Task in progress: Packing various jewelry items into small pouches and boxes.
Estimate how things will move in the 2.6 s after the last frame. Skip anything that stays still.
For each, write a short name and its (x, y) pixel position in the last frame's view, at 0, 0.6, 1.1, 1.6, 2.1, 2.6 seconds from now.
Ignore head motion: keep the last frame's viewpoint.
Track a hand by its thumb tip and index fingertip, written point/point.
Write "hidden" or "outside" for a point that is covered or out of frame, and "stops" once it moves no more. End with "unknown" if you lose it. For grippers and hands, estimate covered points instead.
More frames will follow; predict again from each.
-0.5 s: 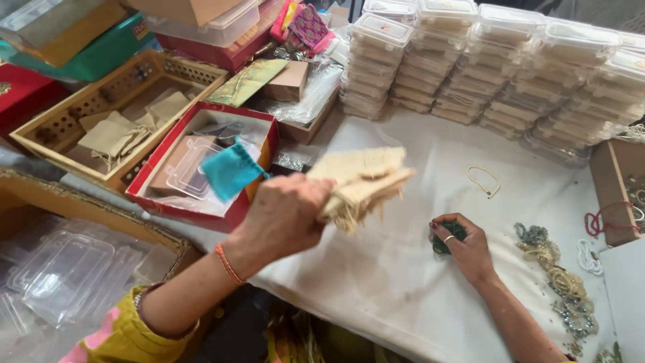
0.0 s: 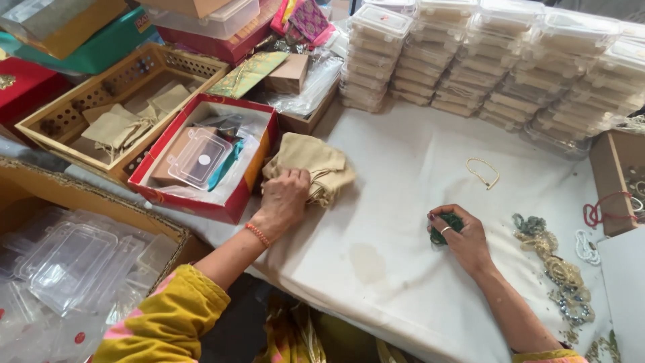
bunch of beige drawstring pouches: (310, 167) (309, 172) (309, 172) (312, 164) (288, 121) (278, 158)
open red cardboard box: (206, 156) (202, 151) (201, 140) (197, 147) stops
left hand: (297, 192)/(300, 179) (239, 195)/(218, 171) (219, 184)/(206, 161) (324, 211)/(324, 159) (280, 159)/(289, 125) (312, 195)/(297, 157)

